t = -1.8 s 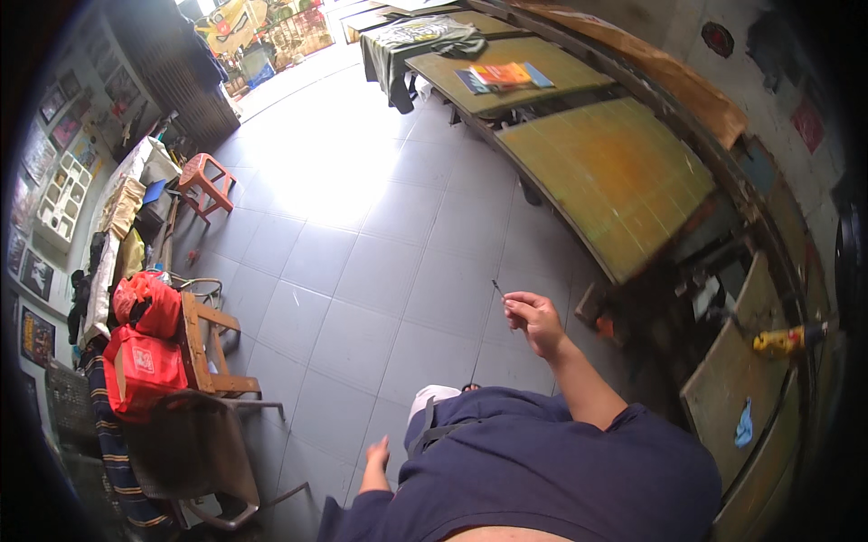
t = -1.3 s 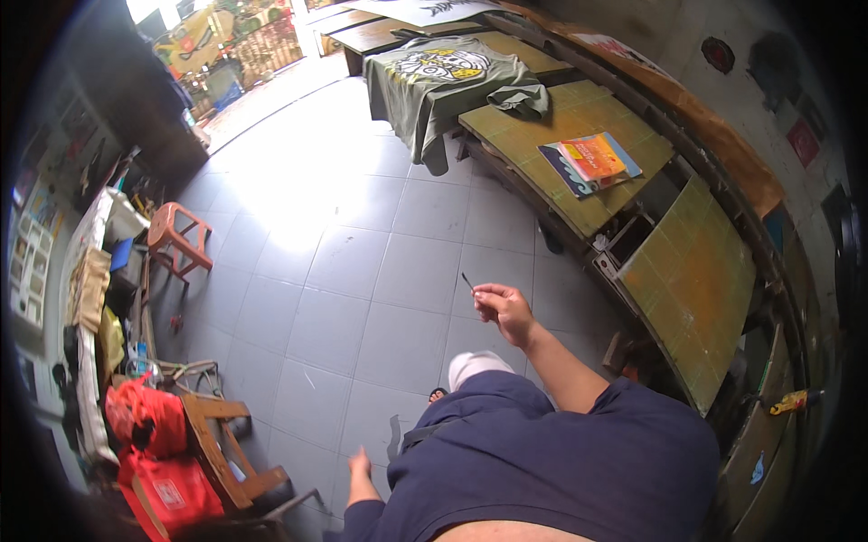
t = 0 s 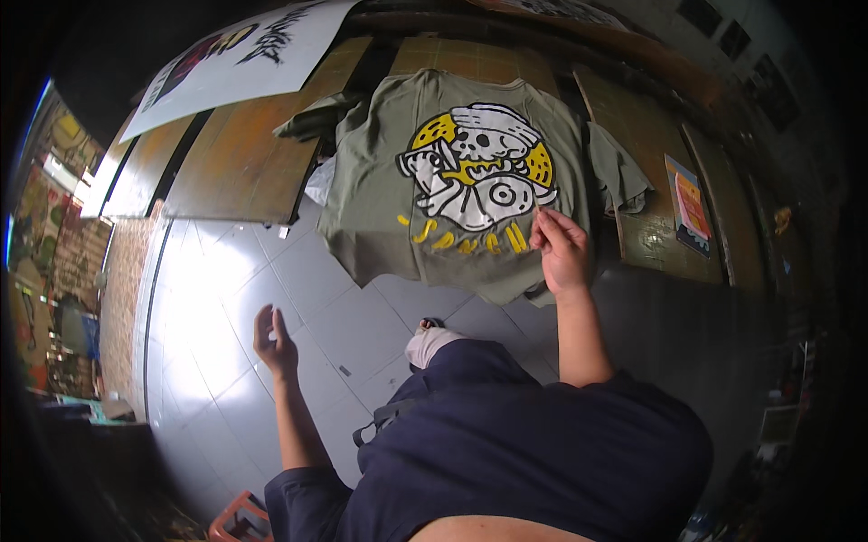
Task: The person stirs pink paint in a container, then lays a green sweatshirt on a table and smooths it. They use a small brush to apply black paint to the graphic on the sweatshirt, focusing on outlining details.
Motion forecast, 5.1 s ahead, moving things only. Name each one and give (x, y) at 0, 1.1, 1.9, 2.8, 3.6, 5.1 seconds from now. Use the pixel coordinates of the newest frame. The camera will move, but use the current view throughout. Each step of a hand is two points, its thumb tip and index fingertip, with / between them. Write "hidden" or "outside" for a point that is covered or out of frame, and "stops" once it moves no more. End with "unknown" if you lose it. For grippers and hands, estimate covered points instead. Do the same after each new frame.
small thin black-tipped brush: (537, 206) (498, 117) (478, 111) (472, 110) stops
left hand: (279, 313)/(276, 309) (476, 110)/(463, 80) (475, 101)/(457, 72) stops
right hand: (544, 214)/(536, 209) (501, 125)/(501, 122) (488, 114)/(487, 112) (481, 113)/(479, 107) stops

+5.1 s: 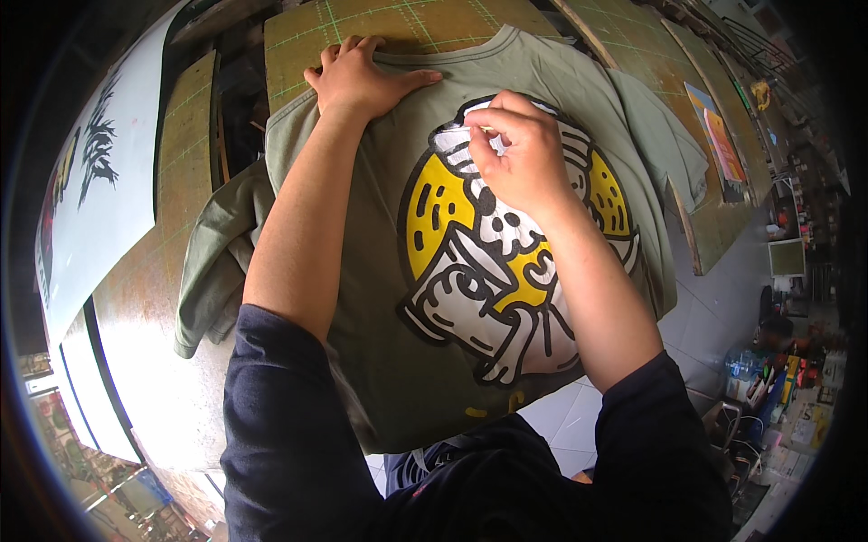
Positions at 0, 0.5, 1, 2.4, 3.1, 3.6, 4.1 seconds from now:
small thin black-tipped brush: (458, 127) (460, 124) (454, 129) (504, 84) (472, 89) (461, 98) (464, 95)
left hand: (435, 85)/(373, 42) (434, 84)/(374, 42) (435, 83)/(374, 40) (390, 59)/(366, 35) (391, 121)/(309, 108) (407, 115)/(304, 95) (384, 152)/(285, 95)
right hand: (472, 133)/(470, 124) (480, 125)/(474, 117) (473, 130)/(467, 123) (514, 96)/(508, 89) (492, 90)/(480, 87) stops

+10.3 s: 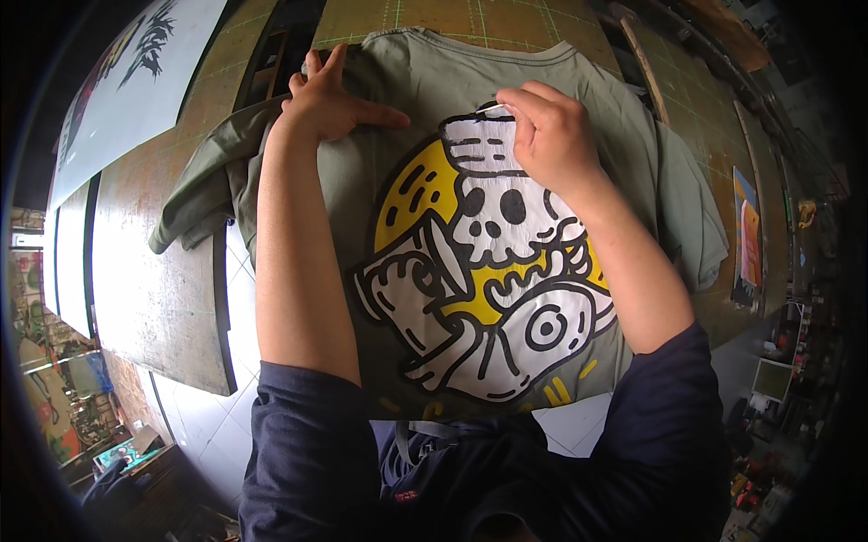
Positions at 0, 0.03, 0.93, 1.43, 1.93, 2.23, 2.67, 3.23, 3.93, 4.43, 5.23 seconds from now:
small thin black-tipped brush: (490, 108) (489, 107) (494, 108) (496, 107) (504, 107) (517, 103) (554, 67) (546, 65) (545, 79) (472, 109) (470, 117)
right hand: (521, 105)/(505, 97) (521, 103)/(505, 95) (526, 103)/(508, 95) (529, 106)/(509, 94) (537, 105)/(516, 94) (546, 94)/(532, 82) (563, 74)/(556, 68) (557, 76)/(550, 70) (565, 76)/(553, 65) (491, 110)/(485, 100) (491, 120)/(486, 113)

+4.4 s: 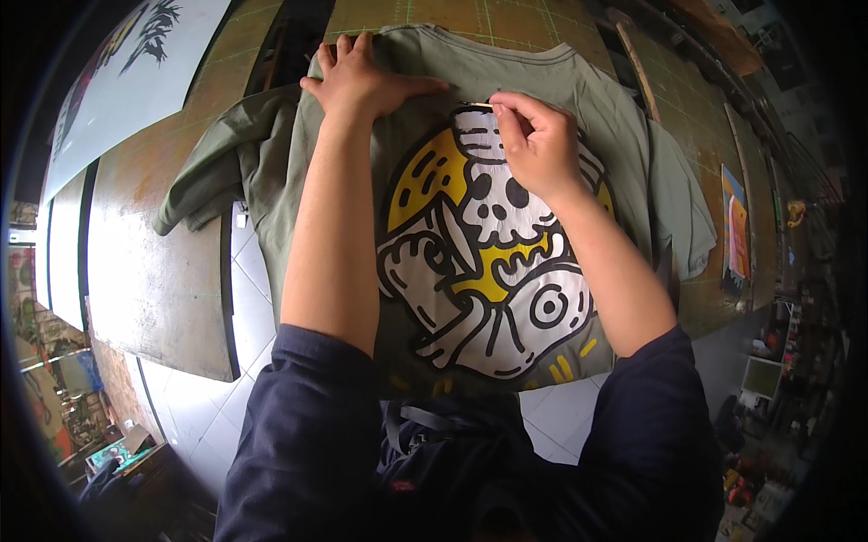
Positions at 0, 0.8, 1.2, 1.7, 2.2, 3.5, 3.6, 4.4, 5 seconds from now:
small thin black-tipped brush: (479, 104) (477, 111) (478, 112) (480, 111) (478, 118) (476, 121) (475, 125) (484, 112) (475, 113)
right hand: (496, 105)/(491, 97) (497, 114)/(492, 108) (497, 115)/(494, 109) (500, 113)/(498, 113) (495, 117)/(492, 115) (495, 121)/(492, 115) (496, 123)/(490, 117) (503, 114)/(497, 110) (495, 115)/(489, 107)

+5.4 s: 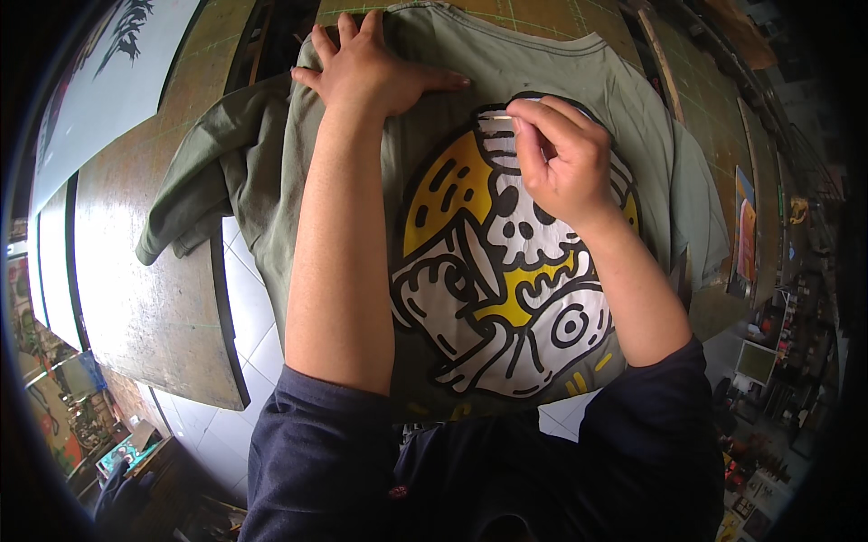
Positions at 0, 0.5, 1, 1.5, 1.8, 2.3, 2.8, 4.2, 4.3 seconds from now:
small thin black-tipped brush: (498, 118) (497, 124) (499, 131) (500, 132) (499, 128) (499, 131) (563, 61) (513, 99) (514, 98)
right hand: (522, 123)/(513, 111) (522, 129)/(514, 119) (521, 133)/(514, 123) (524, 135)/(516, 124) (527, 128)/(517, 121) (524, 131)/(514, 122) (583, 75)/(572, 68) (536, 107)/(523, 104) (540, 107)/(526, 105)

